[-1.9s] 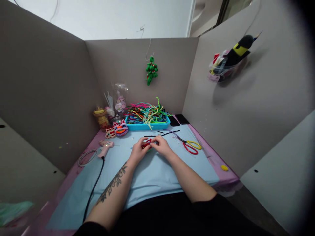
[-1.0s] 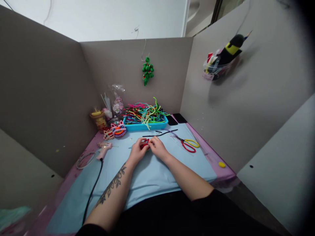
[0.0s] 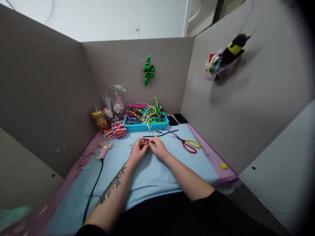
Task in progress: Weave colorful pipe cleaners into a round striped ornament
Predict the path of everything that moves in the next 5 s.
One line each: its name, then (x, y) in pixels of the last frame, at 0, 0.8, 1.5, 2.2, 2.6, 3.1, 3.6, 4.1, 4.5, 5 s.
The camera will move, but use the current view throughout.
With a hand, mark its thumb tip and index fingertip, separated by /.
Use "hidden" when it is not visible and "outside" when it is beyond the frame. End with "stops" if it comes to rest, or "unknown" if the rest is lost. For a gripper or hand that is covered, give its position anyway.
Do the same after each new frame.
round striped pipe cleaner ornament: (147, 142) (145, 145) (152, 149) (146, 147) (144, 144) (148, 145) (150, 146) stops
light blue pipe cleaner: hidden hidden hidden (155, 144) (157, 138) (155, 143) (158, 145) (159, 144) (156, 142) (152, 144)
left hand: (148, 145)/(146, 140) (143, 141)/(140, 137) (146, 147)/(148, 143) (144, 142)/(144, 145) (142, 139)/(141, 141) (146, 142)/(146, 145) (148, 144)/(147, 145) (150, 145)/(148, 146) (149, 145)/(148, 144) (149, 144)/(147, 143)
right hand: (150, 143)/(148, 144) (152, 141)/(152, 139) (152, 140)/(154, 144) (154, 141)/(153, 141) (162, 137)/(160, 136) (159, 134)/(161, 133) (156, 136)/(158, 138) (156, 137)/(157, 137) (156, 138)/(157, 139) (154, 141)/(155, 141)

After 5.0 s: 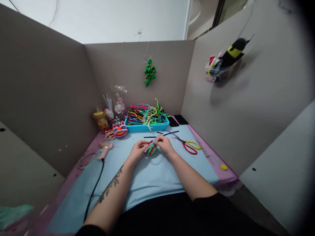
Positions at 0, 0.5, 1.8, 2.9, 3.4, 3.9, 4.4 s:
round striped pipe cleaner ornament: (152, 148) (151, 148) (143, 139) (143, 143) (144, 142) (145, 141) (146, 139)
left hand: (150, 145)/(148, 144) (150, 146)/(148, 143) (145, 144)/(141, 138) (147, 142)/(144, 143) (150, 144)/(145, 145) (149, 146)/(148, 143) (148, 146)/(148, 143)
right hand: (155, 142)/(156, 142) (155, 141)/(157, 142) (146, 146)/(148, 148) (153, 143)/(154, 139) (151, 145)/(150, 145) stops

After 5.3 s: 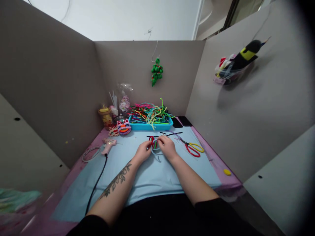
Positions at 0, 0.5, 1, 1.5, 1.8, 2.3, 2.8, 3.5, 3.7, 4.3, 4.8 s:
light blue pipe cleaner: (155, 153) (155, 153) (155, 154) (155, 155) (155, 155) (155, 156) (156, 157) (157, 150) (155, 148) (153, 135) (152, 135)
right hand: (159, 140)/(157, 141) (156, 143)/(154, 144) (157, 141)/(155, 140) (155, 143)/(153, 141) (156, 143)/(154, 143) (154, 144)/(154, 142) (155, 144)/(154, 144) (154, 145)/(153, 145) stops

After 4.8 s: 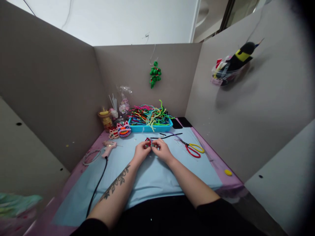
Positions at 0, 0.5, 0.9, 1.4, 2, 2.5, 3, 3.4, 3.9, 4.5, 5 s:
round striped pipe cleaner ornament: (149, 144) (153, 144) (154, 146) (153, 145) (155, 148) (153, 151) stops
light blue pipe cleaner: (152, 137) (160, 132) (163, 135) (162, 134) (166, 137) (168, 139) (169, 140) (167, 139) (163, 137) (166, 142) (167, 142)
right hand: (154, 148)/(152, 147) (158, 141)/(161, 143) (159, 140)/(159, 138) (154, 145)/(152, 143) (155, 145)/(156, 145) (155, 146)/(152, 146) (155, 147)/(154, 149) (156, 144)/(155, 145) (154, 146)/(154, 146) (153, 146)/(153, 148) (152, 147)/(154, 150)

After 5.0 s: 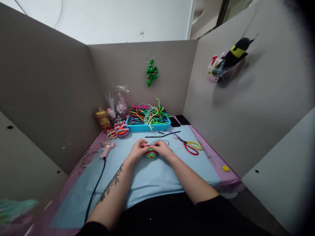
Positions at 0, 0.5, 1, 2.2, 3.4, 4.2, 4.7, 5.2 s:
round striped pipe cleaner ornament: (151, 152) (151, 153) (151, 152) (150, 149) (151, 146) (153, 145) stops
light blue pipe cleaner: (165, 141) (162, 141) (164, 137) (155, 133) (163, 129) stops
right hand: (150, 147)/(152, 149) (150, 146)/(153, 150) (152, 142)/(151, 143) (151, 144)/(153, 145) (159, 136)/(159, 138) (158, 137)/(160, 137) stops

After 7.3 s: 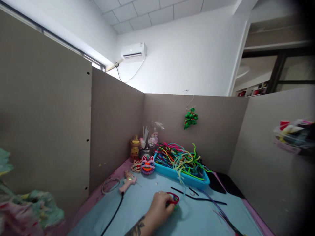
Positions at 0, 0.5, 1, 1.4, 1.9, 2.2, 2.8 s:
round striped pipe cleaner ornament: (173, 201) (172, 201) (173, 196) (178, 201) (179, 204) (180, 203) (180, 207)
light blue pipe cleaner: (184, 189) (184, 191) (183, 189) (191, 198) (197, 205) (197, 202) (189, 204)
left hand: (172, 206)/(174, 206) (172, 206)/(174, 207) (174, 203)/(175, 204) (179, 211)/(181, 210) (180, 214)/(182, 214) (181, 207)/(181, 208) (177, 201)/(178, 203)

